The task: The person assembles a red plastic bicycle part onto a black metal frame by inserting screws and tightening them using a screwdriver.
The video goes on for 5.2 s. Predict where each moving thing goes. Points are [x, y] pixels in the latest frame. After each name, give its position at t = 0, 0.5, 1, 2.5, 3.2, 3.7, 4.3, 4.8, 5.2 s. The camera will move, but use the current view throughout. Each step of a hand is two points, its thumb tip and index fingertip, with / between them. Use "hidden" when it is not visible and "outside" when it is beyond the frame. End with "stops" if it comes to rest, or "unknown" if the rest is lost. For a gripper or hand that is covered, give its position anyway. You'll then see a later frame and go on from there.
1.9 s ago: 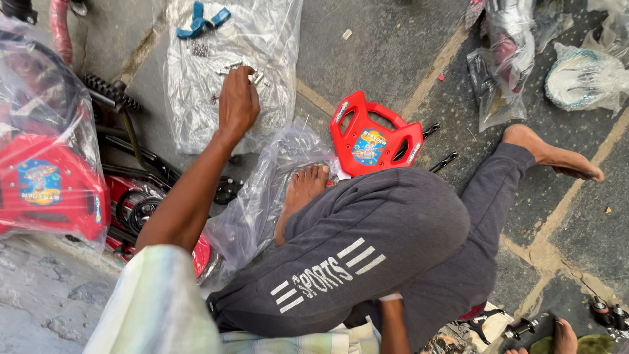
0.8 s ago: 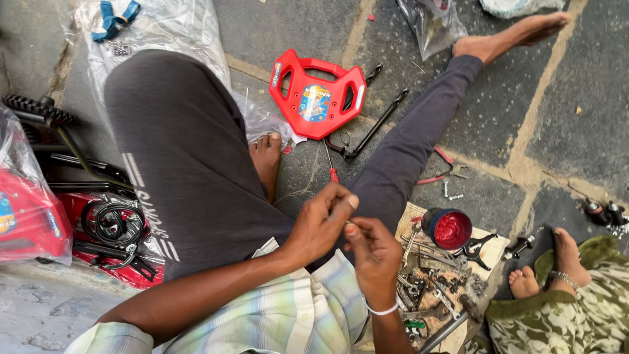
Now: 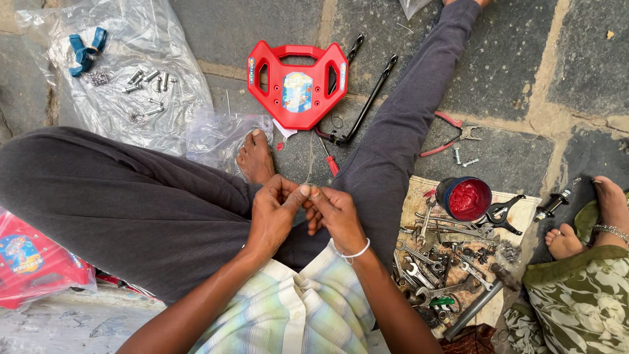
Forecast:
red plastic backrest: [297, 87] [297, 87] [297, 87] [349, 129] [344, 153] [319, 177] [168, 155] [186, 173] [153, 177]
black U-shaped metal frame: [356, 98] [356, 98] [356, 98] [356, 98] [356, 98] [356, 98] [356, 98] [346, 90] [373, 105]
small silver screw: [308, 193] [306, 190] [315, 151] hidden hidden hidden [140, 123] [147, 138] [133, 142]
left hand: [305, 188]/[300, 196] [299, 183]/[291, 199] [280, 93]/[271, 107] [321, 149]/[314, 139] [300, 146]/[273, 118] [207, 133]/[285, 133] [65, 176]/[95, 139] [96, 197]/[118, 159] [79, 195]/[93, 143]
right hand: [315, 188]/[305, 204] [314, 190]/[306, 196] [325, 155]/[319, 153] [333, 152]/[343, 147] [395, 189]/[410, 177] [341, 244]/[339, 230] [372, 113]/[377, 118] [284, 125]/[283, 127] [424, 102]/[434, 93]

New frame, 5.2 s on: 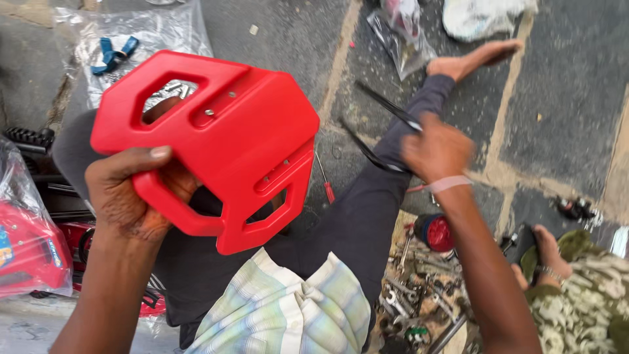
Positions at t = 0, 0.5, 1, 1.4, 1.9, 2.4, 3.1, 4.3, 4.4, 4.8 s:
red plastic backrest: [216, 148] [292, 207] [295, 222] [293, 220] [290, 220] [288, 221] [283, 225] stops
black U-shaped metal frame: [385, 133] [418, 243] [377, 251] [360, 248] [294, 254] [285, 255] [256, 257] [256, 253] [257, 253] [268, 254]
small silver screw: [209, 113] [314, 185] [321, 205] [317, 205] [318, 203] [312, 198] [304, 198] hidden hidden hidden
left hand: [155, 148]/[170, 107] [263, 169]/[296, 155] [272, 189]/[300, 176] [267, 189]/[297, 179] [268, 187]/[295, 181] stops
right hand: [420, 140]/[428, 134] [501, 214]/[494, 222] [439, 225]/[445, 237] [416, 235]/[424, 228] [458, 221]/[454, 208] [343, 186]/[339, 177] [326, 214]/[308, 198] [319, 213]/[309, 196] [328, 218]/[308, 198] [306, 210]/[323, 205]

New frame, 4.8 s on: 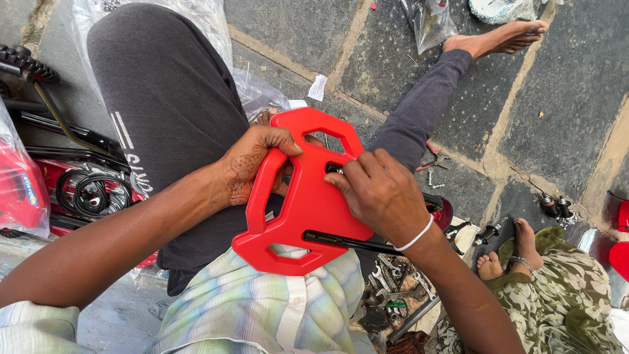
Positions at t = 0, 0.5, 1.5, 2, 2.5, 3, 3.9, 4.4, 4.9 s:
red plastic backrest: [305, 193] [305, 193] [308, 194] [309, 194] [313, 194] [309, 194] [319, 200] stops
black U-shaped metal frame: [374, 212] [375, 213] [384, 218] [391, 221] [397, 219] [387, 221] [412, 224] [414, 228] [411, 223]
left hand: [295, 146]/[315, 147] [296, 145]/[317, 148] [293, 150]/[319, 146] [297, 149]/[325, 147] [296, 151]/[322, 142] [295, 156]/[319, 147] [299, 170]/[326, 149] [304, 167]/[329, 155] [301, 173]/[325, 151]
right hand: [331, 178]/[350, 175] [334, 170]/[345, 166] [331, 180]/[353, 172] [336, 178]/[353, 176] [332, 170]/[351, 164] [352, 193]/[347, 171] [348, 198]/[361, 188] [364, 195]/[369, 183] [352, 186]/[365, 196]

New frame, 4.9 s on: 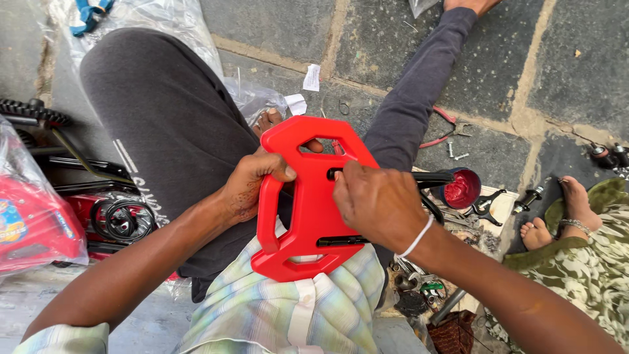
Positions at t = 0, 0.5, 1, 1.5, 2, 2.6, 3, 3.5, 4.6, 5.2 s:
red plastic backrest: [314, 199] [318, 203] [309, 172] outside [318, 59] stops
black U-shaped metal frame: [383, 208] [393, 213] [398, 188] [341, 80] [325, 107] stops
small silver screw: hidden hidden [331, 145] hidden hidden hidden hidden [352, 60] stops
small silver screw: hidden hidden hidden hidden hidden hidden [134, 68] [318, 178] hidden [335, 174]
left hand: [286, 173]/[310, 148] [301, 177]/[325, 152] [271, 129]/[306, 108] unknown
right hand: [340, 179]/[356, 187] [368, 192]/[372, 180] [399, 162]/[422, 141] [363, 78]/[369, 74] [351, 118]/[354, 115] [361, 141]/[365, 134] [353, 126]/[351, 112] [327, 178]/[316, 185] [332, 176]/[324, 179] [335, 180]/[335, 176]

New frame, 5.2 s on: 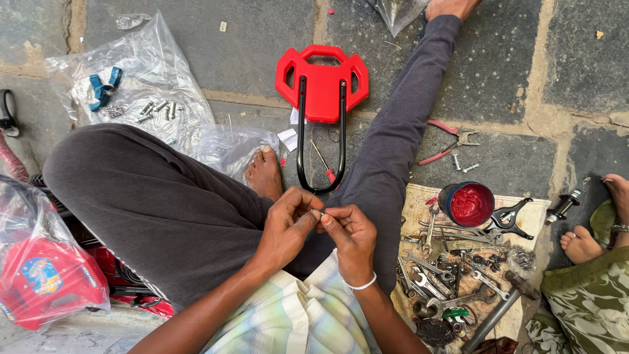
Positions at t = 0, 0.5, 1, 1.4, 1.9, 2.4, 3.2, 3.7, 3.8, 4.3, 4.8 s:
red plastic backrest: [321, 85] [321, 85] [321, 85] [321, 85] [321, 85] [314, 53] [224, 137] [261, 156] [262, 157] [454, 134] [435, 132]
black U-shaped metal frame: [321, 138] [321, 138] [321, 138] [321, 138] [321, 138] [313, 118] [300, 288] [297, 285] [297, 285] [356, 230] [342, 234]
small silver screw: [343, 84] [343, 84] [343, 84] [343, 84] [343, 84] [340, 64] [207, 193] [251, 224] [252, 227] [453, 225] [442, 206]
small silver screw: [322, 213] [323, 211] [316, 211] [316, 216] [355, 209] [393, 203] [331, 209] [307, 184] [310, 185] hidden hidden
left hand: [317, 206]/[317, 204] [318, 211]/[318, 213] [313, 198]/[311, 209] [315, 195]/[310, 197] [330, 168]/[311, 162] [290, 82]/[301, 100] [283, 204]/[300, 216] [262, 194]/[293, 205] [264, 191]/[298, 201] [310, 204]/[326, 162] [323, 206]/[340, 176]
right hand: [324, 218]/[325, 213] [325, 216]/[326, 211] [319, 219]/[323, 215] [321, 219]/[323, 214] [340, 199]/[331, 195] [402, 207]/[394, 201] [356, 220]/[350, 202] [323, 193]/[322, 181] [326, 192]/[324, 181] [369, 161]/[354, 155] [432, 148]/[399, 139]

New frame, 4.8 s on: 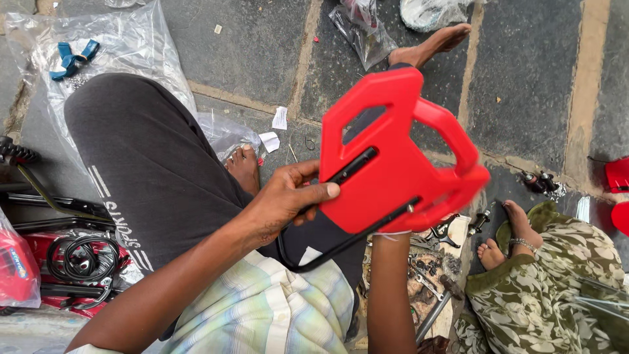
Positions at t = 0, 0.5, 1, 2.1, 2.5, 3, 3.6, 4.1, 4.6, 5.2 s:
red plastic backrest: [395, 159] [387, 144] [382, 149] [391, 161] [403, 162] stops
small silver screw: [410, 208] [415, 185] [405, 191] hidden hidden hidden hidden hidden hidden hidden
small silver screw: hidden hidden [353, 190] [375, 189] [379, 194] [383, 200] [384, 199] [384, 199] hidden hidden
left hand: [335, 191]/[341, 173] [348, 200]/[345, 162] [354, 201]/[348, 181] [369, 198]/[363, 178] [370, 208]/[372, 185] [373, 209]/[371, 186] [374, 207]/[372, 186] [373, 208]/[372, 185] [373, 211]/[374, 187] [378, 211]/[375, 186]
right hand: [412, 159]/[386, 151] [442, 163]/[413, 167] [426, 167]/[396, 170] [391, 196]/[390, 192] [391, 208]/[394, 202] [383, 207]/[392, 200] stops

